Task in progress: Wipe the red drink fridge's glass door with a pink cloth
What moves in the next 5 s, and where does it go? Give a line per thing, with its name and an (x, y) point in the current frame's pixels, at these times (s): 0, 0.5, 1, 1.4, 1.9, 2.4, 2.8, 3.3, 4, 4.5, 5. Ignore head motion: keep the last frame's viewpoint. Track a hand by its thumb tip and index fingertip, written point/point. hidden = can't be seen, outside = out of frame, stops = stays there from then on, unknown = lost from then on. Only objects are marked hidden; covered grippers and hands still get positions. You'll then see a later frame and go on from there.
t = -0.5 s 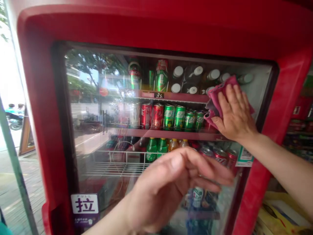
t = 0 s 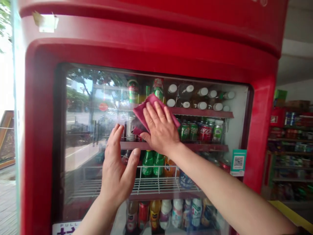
pink cloth: (154, 115) (193, 100) (184, 100) (127, 87) (188, 103) (123, 91) (68, 90) (122, 126) (80, 160) (147, 164) (142, 160)
left hand: (137, 149)/(123, 126) (108, 147)/(84, 118) (92, 146)/(69, 119) (77, 148)/(57, 123) (56, 147)/(25, 117) (31, 158)/outside (14, 168)/outside (14, 181)/outside (37, 212)/(17, 179) (74, 202)/(59, 173) unknown
right hand: (141, 131)/(145, 107) (180, 101)/(195, 87) (172, 104)/(186, 88) (117, 92)/(125, 74) (174, 102)/(192, 89) (112, 96)/(123, 77) (55, 102)/(57, 78) (112, 134)/(125, 115) (62, 179)/(67, 156) (135, 166)/(152, 154) (127, 171)/(135, 153)

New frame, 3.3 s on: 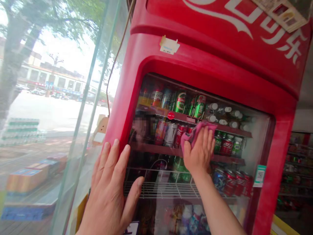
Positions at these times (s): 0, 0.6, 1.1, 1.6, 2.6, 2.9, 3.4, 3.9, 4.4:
pink cloth: (199, 136) (152, 160) (210, 170) (198, 166) (211, 180) (180, 180) (138, 182) (186, 162) (240, 170)
left hand: (136, 177)/(129, 147) (151, 207)/(143, 175) (167, 199)/(163, 173) unknown
right hand: (185, 141)/(202, 127) (138, 178)/(145, 156) (195, 170)/(214, 162) (188, 174)/(194, 158) (200, 186)/(216, 177) (166, 189)/(181, 174) (125, 192)/(128, 178) (173, 170)/(180, 154) (230, 169)/(246, 163)

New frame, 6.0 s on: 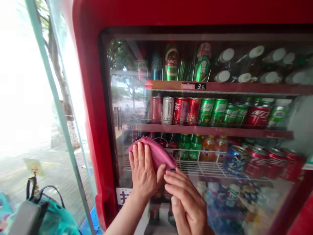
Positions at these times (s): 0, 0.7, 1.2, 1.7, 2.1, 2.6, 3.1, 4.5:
pink cloth: (152, 154) (148, 152) (162, 116) (170, 110) (146, 96) (165, 103) (226, 109) (138, 105)
left hand: (164, 163)/(147, 145) (159, 157)/(143, 140) (171, 130)/(171, 103) (184, 129)/(180, 97) (165, 110)/(144, 81) (182, 121)/(168, 89) (240, 131)/(238, 96) (163, 125)/(147, 92)
right hand: (177, 195)/(166, 186) (195, 202)/(188, 192) (205, 198)/(199, 184) (208, 138)/(211, 118) (204, 141)/(208, 118) (246, 142)/(263, 117) (283, 151)/(305, 125) (197, 153)/(196, 132)

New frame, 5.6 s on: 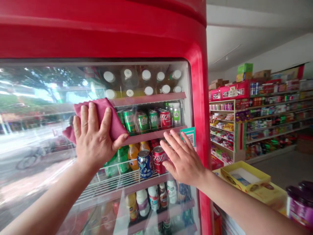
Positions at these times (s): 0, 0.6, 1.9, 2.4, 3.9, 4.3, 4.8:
pink cloth: (96, 121) (132, 120) (172, 105) (181, 104) (163, 119) (161, 123) (156, 135)
left hand: (128, 135)/(109, 109) (156, 131)/(141, 107) (193, 118)/(183, 94) (202, 118)/(196, 95) (180, 136)/(179, 112) (179, 139)/(176, 116) (174, 152)/(173, 128)
right hand: (163, 160)/(160, 143) (181, 165)/(178, 147) (197, 168)/(193, 149) (201, 168)/(197, 150) (185, 164)/(183, 147) (188, 167)/(187, 148) (179, 170)/(184, 150)

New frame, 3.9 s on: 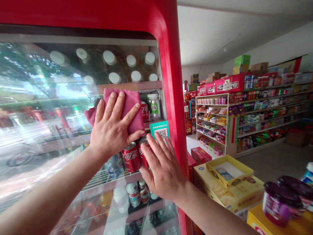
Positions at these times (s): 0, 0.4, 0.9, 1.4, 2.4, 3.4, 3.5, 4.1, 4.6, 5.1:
pink cloth: (117, 112) (116, 117) (114, 132) (89, 139) (47, 151) hidden hidden hidden outside outside
left hand: (144, 132)/(139, 104) (144, 136)/(135, 109) (139, 151)/(133, 124) (116, 159)/(107, 130) (79, 170)/(62, 141) unknown
right hand: (142, 167)/(142, 146) (145, 170)/(145, 148) (134, 174)/(141, 150) (107, 178)/(113, 154) (68, 203)/(77, 175) outside/(8, 205) outside/(2, 209) outside outside outside

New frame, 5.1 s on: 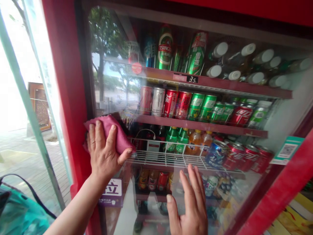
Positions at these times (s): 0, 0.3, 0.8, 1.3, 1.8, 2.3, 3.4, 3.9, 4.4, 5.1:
pink cloth: (107, 136) (114, 141) (137, 147) (170, 148) (202, 149) (231, 150) (279, 153) (269, 156) (232, 156) (188, 152)
left hand: (131, 147)/(114, 127) (135, 146)/(112, 132) (152, 149)/(133, 138) (184, 154)/(170, 140) (216, 159)/(206, 142) (245, 164)/(242, 144) (291, 170)/(311, 153) (290, 180)/(301, 159) (250, 178)/(256, 158) (205, 173)/(208, 152)
right hand: (172, 193)/(182, 173) (189, 192)/(198, 171) (204, 188)/(213, 168) (224, 189)/(232, 170) (246, 190)/(255, 173) (273, 198)/(281, 181) outside outside (268, 204)/(271, 185) (214, 198)/(216, 178)

